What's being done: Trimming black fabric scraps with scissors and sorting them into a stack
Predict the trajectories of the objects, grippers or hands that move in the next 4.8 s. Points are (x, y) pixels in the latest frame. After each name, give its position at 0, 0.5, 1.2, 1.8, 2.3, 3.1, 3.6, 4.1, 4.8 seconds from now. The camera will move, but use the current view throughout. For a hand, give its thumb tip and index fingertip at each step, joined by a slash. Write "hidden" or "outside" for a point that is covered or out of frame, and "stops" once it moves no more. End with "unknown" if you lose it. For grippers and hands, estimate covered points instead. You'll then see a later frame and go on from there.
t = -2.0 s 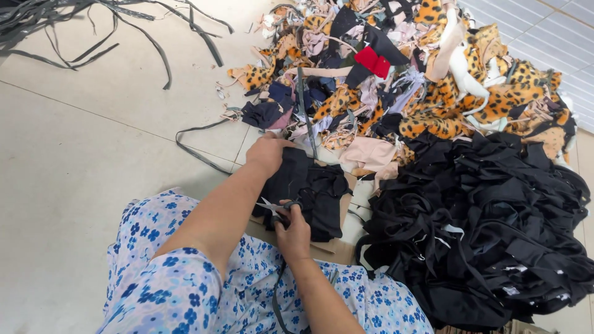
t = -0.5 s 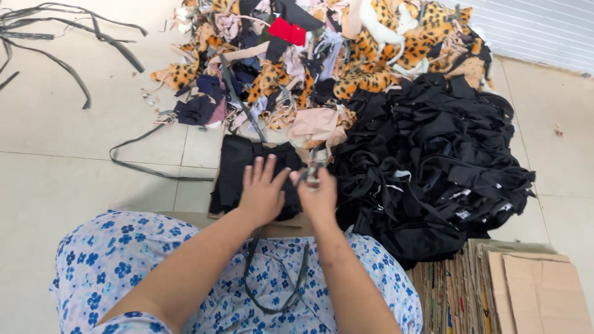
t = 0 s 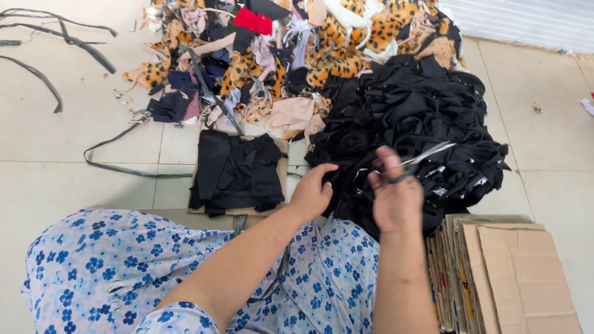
black-handled scissors: (408, 164) (472, 191) (319, 212) (298, 201) (298, 203) (336, 167) (292, 168) (252, 182) (394, 208)
black fabric strip: hidden (376, 185) (306, 179) (281, 184) (277, 187) (305, 180) (250, 182) (243, 192) hidden
left hand: (327, 184)/(336, 167) (342, 207)/(336, 202) (295, 179)/(300, 179) (289, 188)/(287, 184) (287, 190)/(285, 184) (296, 196)/(297, 189) (233, 189)/(228, 186) (246, 205)/(241, 182) (363, 217)/(378, 210)
right hand: (389, 157)/(384, 151) (466, 185)/(444, 169) (311, 228)/(313, 225) (290, 206)/(296, 226) (292, 211)/(301, 229) (309, 174)/(315, 179) (279, 170)/(283, 175) (248, 192)/(246, 187) (389, 220)/(402, 218)

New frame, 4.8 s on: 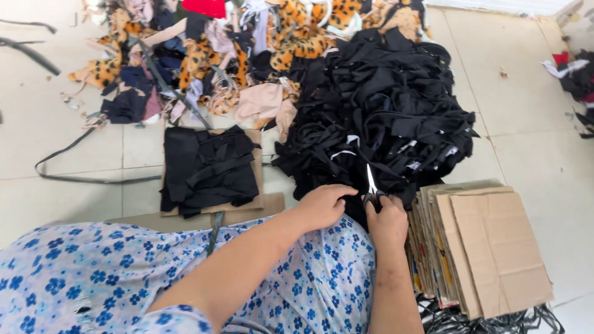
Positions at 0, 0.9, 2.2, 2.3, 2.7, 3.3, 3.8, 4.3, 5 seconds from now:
black-handled scissors: (372, 188) (326, 173) (298, 188) (288, 188) (289, 181) (279, 185) (328, 175) (347, 179) (375, 188)
wide black fabric scrap: hidden (268, 175) (252, 223) (255, 220) (265, 220) (267, 212) (293, 207) (298, 201) (337, 201)
left hand: (342, 201)/(357, 192) (246, 183)/(252, 173) (257, 199)/(256, 197) (258, 194)/(258, 196) (263, 203)/(263, 202) (259, 198)/(263, 181) (264, 198)/(270, 198) (283, 217)/(282, 212) (286, 167)/(315, 205)
right hand: (368, 201)/(381, 198) (318, 173)/(297, 172) (277, 194)/(291, 183) (267, 199)/(283, 187) (277, 195)/(292, 183) (268, 198)/(283, 185) (302, 184)/(315, 179) (323, 181)/(338, 181) (355, 187)/(364, 175)

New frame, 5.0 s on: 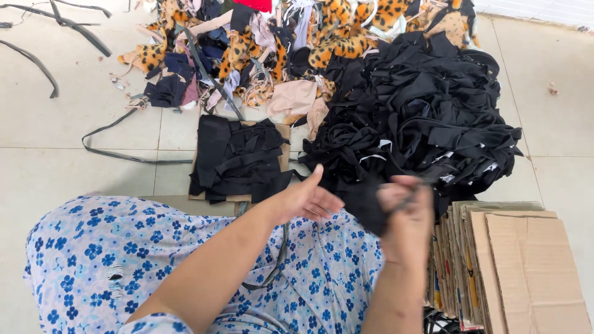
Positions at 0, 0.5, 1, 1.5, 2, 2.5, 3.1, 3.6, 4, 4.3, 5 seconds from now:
black-handled scissors: (408, 195) (350, 205) (306, 209) (299, 219) (296, 221) (296, 218) (293, 218) (330, 199) (377, 175) (380, 174) (307, 203)
long black fabric scrap: hidden (302, 199) (286, 179) (270, 201) (266, 200) (261, 201) (262, 206) (264, 222) (230, 187) (255, 184) (261, 189)
small black fabric scrap: hidden hidden hidden hidden hidden hidden hidden hidden (319, 172) (320, 183) (298, 166)
left hand: (318, 165)/(342, 206) (307, 197)/(300, 200) (298, 179)/(299, 176) (289, 202)/(302, 187) (287, 192)/(288, 189) (283, 189)/(279, 188) (284, 211)/(284, 210) (283, 226)/(288, 224) (261, 153)/(263, 145) (270, 147)/(273, 150) (290, 169)/(294, 171)
right hand: (387, 192)/(399, 180) (338, 216)/(331, 219) (308, 216)/(297, 239) (305, 233)/(294, 250) (304, 235)/(293, 257) (302, 233)/(298, 254) (303, 228)/(286, 256) (324, 211)/(303, 220) (365, 174)/(345, 184) (370, 182)/(341, 185) (303, 204)/(302, 230)

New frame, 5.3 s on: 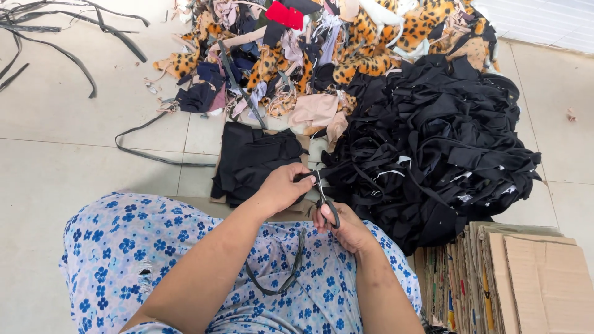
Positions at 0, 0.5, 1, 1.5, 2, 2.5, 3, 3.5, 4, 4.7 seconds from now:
black-handled scissors: (324, 199) (318, 202) (345, 186) (372, 183) (363, 196) (313, 205) (310, 213) (315, 209) (355, 193) (320, 170)
small black fabric scrap: (304, 177) (296, 178) (284, 166) (271, 163) hidden hidden hidden hidden hidden hidden
black fabric strip: hidden hidden hidden hidden (334, 176) (286, 185) (284, 191) (287, 205) (298, 211) (296, 176)
left hand: (313, 180)/(313, 180) (306, 180)/(305, 180) (295, 161)/(298, 163) (281, 176)/(287, 170) (329, 168)/(329, 169) (296, 182)/(297, 184) (298, 190)/(301, 191) (307, 195)/(305, 194) (310, 202)/(311, 201) (298, 198)/(288, 153)
right hand: (319, 203)/(318, 223) (311, 208)/(316, 227) (343, 187)/(327, 206) (364, 178)/(348, 189) (360, 199)/(343, 212) (317, 211)/(299, 229) (304, 222)/(305, 238) (325, 216)/(302, 237) (348, 198)/(331, 213) (302, 173)/(324, 154)

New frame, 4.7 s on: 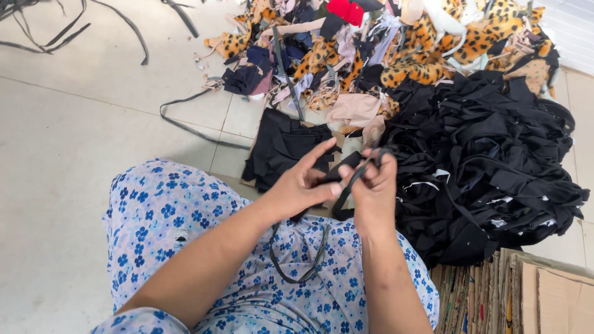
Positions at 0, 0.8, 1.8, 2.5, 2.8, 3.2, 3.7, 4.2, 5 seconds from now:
black-handled scissors: (362, 169) (322, 169) (433, 181) (376, 190) (372, 191) (367, 194) (375, 190) (365, 152) (345, 148)
black fabric strip: (338, 171) (291, 164) hidden hidden hidden hidden hidden hidden hidden
small black fabric scrap: hidden hidden (355, 177) (359, 183) (356, 178) (351, 176) (338, 179) (344, 156) (313, 150)
left hand: (340, 193)/(334, 147) (279, 171)/(291, 160) (363, 185)/(360, 184) (367, 185)/(368, 191) (366, 176)/(367, 179) (360, 176)/(360, 177) (354, 168)/(358, 169) (368, 134)/(371, 128) (311, 166)/(316, 152)
right hand: (344, 169)/(368, 154) (318, 182)/(330, 171) (417, 176)/(409, 186) (378, 192)/(361, 211) (372, 196)/(360, 212) (359, 200)/(356, 218) (372, 198)/(352, 205) (345, 152)/(361, 145) (328, 149)/(340, 145)

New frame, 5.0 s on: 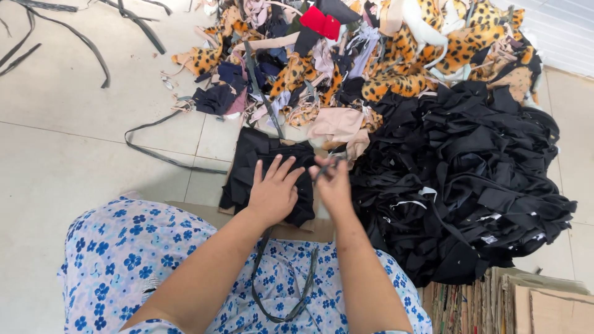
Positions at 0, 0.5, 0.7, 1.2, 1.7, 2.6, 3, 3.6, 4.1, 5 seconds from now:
black-handled scissors: (329, 167) (387, 173) (506, 203) (439, 228) (552, 240) (499, 238) (374, 232) (359, 218) (361, 215) (365, 217)
wide black fabric strip: hidden hidden hidden (422, 215) (429, 209) (417, 209) (362, 167) (364, 187) (357, 181) (354, 192)
left hand: (294, 190)/(299, 174) (319, 198)/(325, 178) (350, 215)/(353, 214) (424, 207)/(412, 213) (412, 188)/(400, 191) (406, 203)/(404, 207) (339, 160)/(361, 165) (363, 190)/(358, 208) (356, 192)/(358, 209) (348, 196)/(341, 221)
right hand: (311, 169)/(324, 163) (376, 183)/(392, 181) (465, 198)/(489, 202) (420, 225)/(434, 214) (511, 225)/(527, 231) (465, 227)/(479, 220) (375, 238)/(349, 257) (354, 223)/(329, 223) (363, 223)/(330, 220) (369, 221)/(331, 226)

